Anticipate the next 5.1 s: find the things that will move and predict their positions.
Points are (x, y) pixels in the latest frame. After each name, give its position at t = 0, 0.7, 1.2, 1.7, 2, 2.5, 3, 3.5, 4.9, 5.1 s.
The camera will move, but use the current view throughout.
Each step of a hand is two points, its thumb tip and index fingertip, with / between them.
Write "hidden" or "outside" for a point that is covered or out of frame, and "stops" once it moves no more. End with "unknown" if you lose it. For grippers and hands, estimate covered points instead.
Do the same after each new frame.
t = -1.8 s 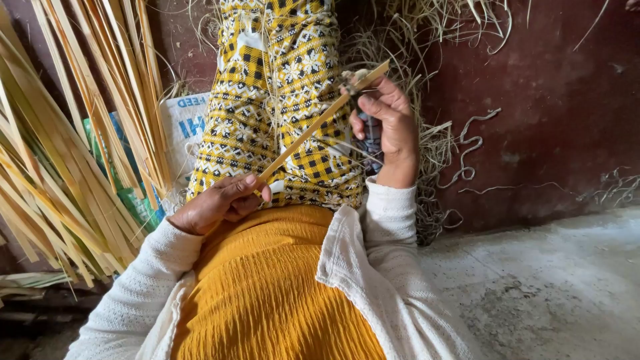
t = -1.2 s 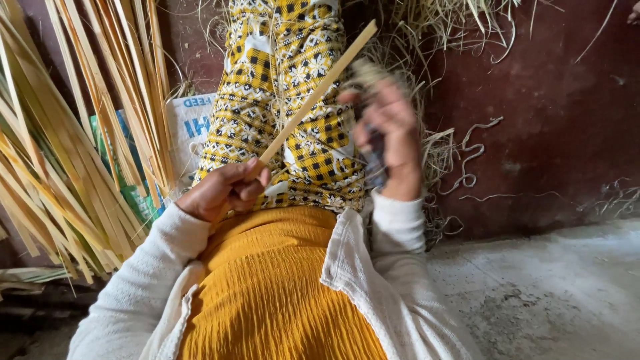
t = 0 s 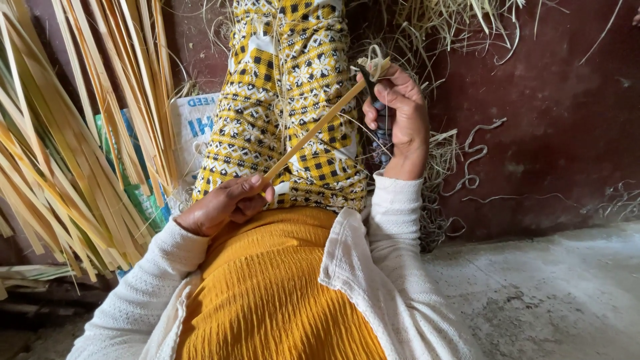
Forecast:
thin bamboo strip: (280, 163) (126, 186) (315, 73) (327, 72) (317, 83) (311, 101) (311, 102) (332, 88) (325, 66) (328, 72)
knife with dark wrapped handle: (381, 124) (349, 137) (316, 138) (309, 146) (308, 161) (312, 161) (312, 163) (312, 160) (320, 154) (319, 152)
left hand: (259, 179)/(270, 199) (163, 71)/(177, 50) (272, 127)/(282, 92) (301, 141)/(309, 127) (303, 134)/(310, 139) (300, 132)/(293, 140) (296, 138)/(290, 143) (299, 131)/(281, 149) (304, 131)/(297, 129) (307, 124)/(307, 122)
right hand: (378, 90)/(373, 72) (348, 110)/(341, 80) (307, 108)/(294, 96) (306, 117)/(297, 89) (299, 134)/(298, 90) (299, 136)/(305, 100) (300, 135)/(301, 109) (304, 132)/(299, 112) (310, 130)/(312, 80) (310, 123)/(309, 90)

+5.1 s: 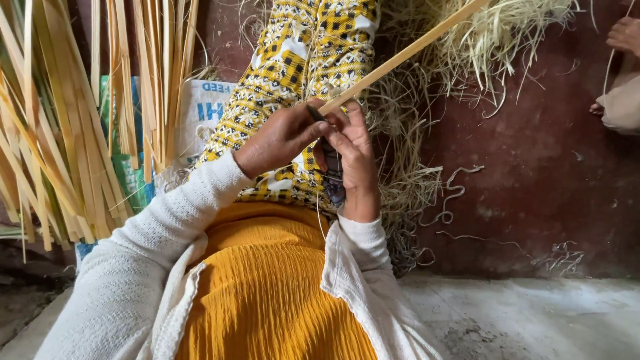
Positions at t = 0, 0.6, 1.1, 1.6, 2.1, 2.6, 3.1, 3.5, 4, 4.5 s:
thin bamboo strip: (360, 86) (354, 96) (342, 124) (295, 99) (369, 77) (370, 85) (399, 87) (392, 90) (394, 99) (362, 112)
knife with dark wrapped handle: (332, 157) (334, 157) (393, 140) (437, 141) (358, 158) (337, 160) (330, 162) stops
left hand: (335, 127)/(332, 126) (327, 127)/(308, 140) (311, 147)/(288, 163) (260, 140)/(260, 127) (310, 117)/(319, 109) (332, 146)/(343, 135) (329, 136)/(314, 145) (324, 132)/(309, 142) (327, 134)/(315, 145) (322, 137)/(302, 148)
right hand: (330, 129)/(336, 98) (330, 131)/(327, 112) (406, 108)/(405, 88) (470, 100)/(466, 90) (358, 136)/(357, 118) (338, 134)/(344, 105) (328, 136)/(341, 106) (333, 135)/(336, 112) (326, 138)/(336, 115) (329, 140)/(330, 124)

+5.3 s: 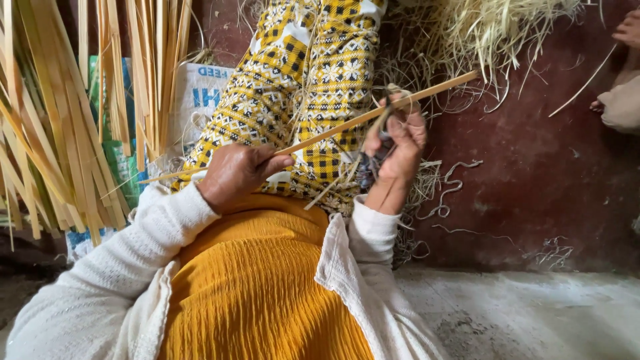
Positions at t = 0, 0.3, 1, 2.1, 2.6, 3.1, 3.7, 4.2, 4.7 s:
thin bamboo strip: (315, 139) (275, 158) (358, 75) (364, 90) (368, 90) (335, 123) (293, 97) (377, 103) (368, 114)
knife with dark wrapped handle: (380, 145) (404, 149) (339, 150) (334, 151) (340, 150) (391, 141) (431, 142) (341, 156) (349, 155)
left hand: (288, 155)/(262, 171) (259, 171)/(240, 182) (322, 118)/(327, 107) (336, 117)/(318, 128) (329, 116)/(322, 124) (293, 143)/(292, 154) (244, 136)/(244, 121) (338, 132)/(336, 125) (328, 130)/(324, 131)
right hand: (392, 118)/(395, 103) (442, 106)/(439, 93) (342, 124)/(346, 92) (335, 122)/(333, 110) (342, 120)/(341, 105) (407, 114)/(410, 98) (469, 103)/(472, 89) (345, 132)/(345, 102) (350, 131)/(353, 118)

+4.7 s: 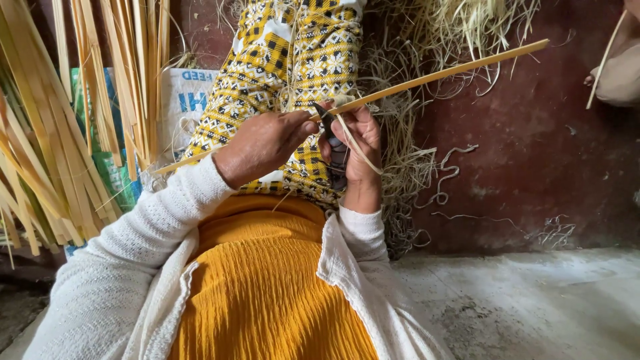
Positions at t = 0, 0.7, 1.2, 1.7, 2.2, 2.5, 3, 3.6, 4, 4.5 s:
thin bamboo strip: (352, 105) (314, 130) (272, 150) (314, 90) (350, 104) (330, 115) (323, 127) (271, 149) (293, 105) (319, 105)
knife with dark wrapped handle: (337, 148) (362, 144) (396, 138) (369, 134) (338, 154) (346, 150) (370, 139) (417, 106) (360, 142) (321, 155)
left hand: (312, 124)/(310, 125) (275, 148)/(276, 149) (240, 164)/(239, 169) (267, 126)/(276, 123) (309, 124)/(313, 124) (298, 134)/(304, 135) (290, 154)/(291, 159) (236, 174)/(240, 175) (273, 128)/(283, 133) (296, 128)/(298, 130)
right hand: (335, 123)/(337, 110) (364, 119)/(365, 106) (407, 107)/(406, 97) (374, 104)/(373, 92) (327, 127)/(326, 113) (341, 123)/(341, 109) (370, 110)/(372, 93) (436, 74)/(440, 57) (357, 117)/(364, 74) (304, 136)/(305, 98)

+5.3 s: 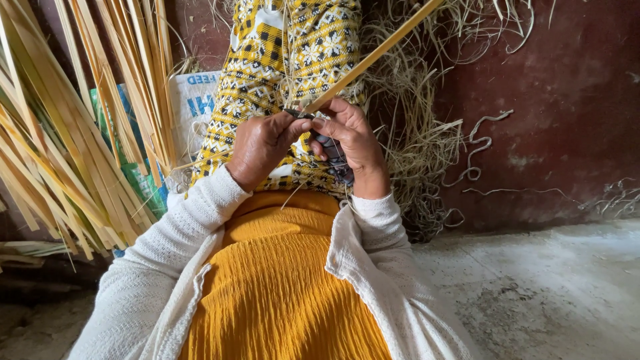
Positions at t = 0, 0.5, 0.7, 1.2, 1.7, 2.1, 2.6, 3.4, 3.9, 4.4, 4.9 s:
thin bamboo strip: (325, 98) (326, 105) (317, 118) (283, 144) (239, 156) (300, 96) (321, 104) (267, 157) (269, 112) (260, 122) (271, 134)
knife with dark wrapped handle: (329, 146) (339, 147) (355, 136) (377, 120) (444, 91) (343, 136) (350, 134) (415, 90) (317, 154) (282, 159) (312, 154)
left hand: (305, 121)/(291, 137) (305, 125)/(284, 151) (294, 137)/(275, 161) (265, 163)/(248, 180) (228, 173)/(216, 189) (282, 126)/(287, 120) (293, 132)/(297, 134) (254, 171)/(255, 176) (250, 129)/(254, 134) (248, 137)/(250, 139) (264, 144)/(264, 147)
right hand: (312, 123)/(307, 109) (323, 120)/(321, 105) (347, 109)/(343, 94) (372, 90)/(373, 74) (466, 46)/(472, 20) (331, 107)/(324, 86) (338, 106)/(335, 91) (421, 49)/(427, 38) (310, 130)/(308, 106) (262, 134)/(267, 123) (296, 130)/(286, 112)

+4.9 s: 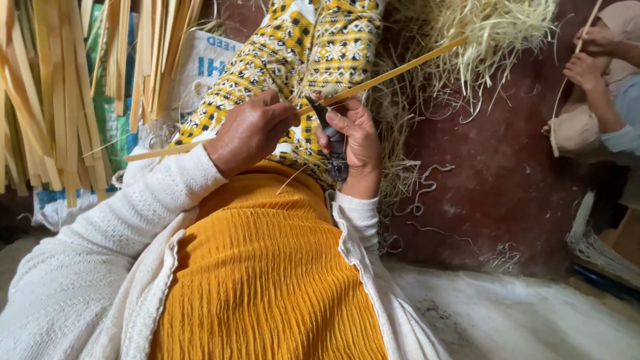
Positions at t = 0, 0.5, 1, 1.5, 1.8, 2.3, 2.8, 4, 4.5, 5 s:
thin bamboo strip: (305, 111) (297, 126) (267, 139) (285, 114) (305, 107) (294, 124) (263, 138) (348, 91) (326, 106) (289, 120)
knife with dark wrapped handle: (335, 140) (364, 140) (388, 138) (377, 138) (347, 138) (365, 130) (397, 117) (340, 134) (362, 130) (377, 121)
left hand: (296, 118)/(292, 121) (290, 131)/(284, 136) (258, 143)/(258, 148) (267, 128)/(270, 134) (280, 122)/(287, 123) (282, 134)/(286, 134) (255, 147)/(257, 145) (328, 105)/(323, 102) (303, 117)/(302, 131) (275, 127)/(272, 140)
right hand: (329, 114)/(325, 96) (363, 114)/(367, 99) (395, 108)/(398, 95) (381, 106)/(376, 77) (340, 108)/(340, 91) (367, 98)/(369, 83) (413, 80)/(414, 60) (332, 106)/(332, 85) (358, 101)/(361, 89) (378, 89)/(382, 79)

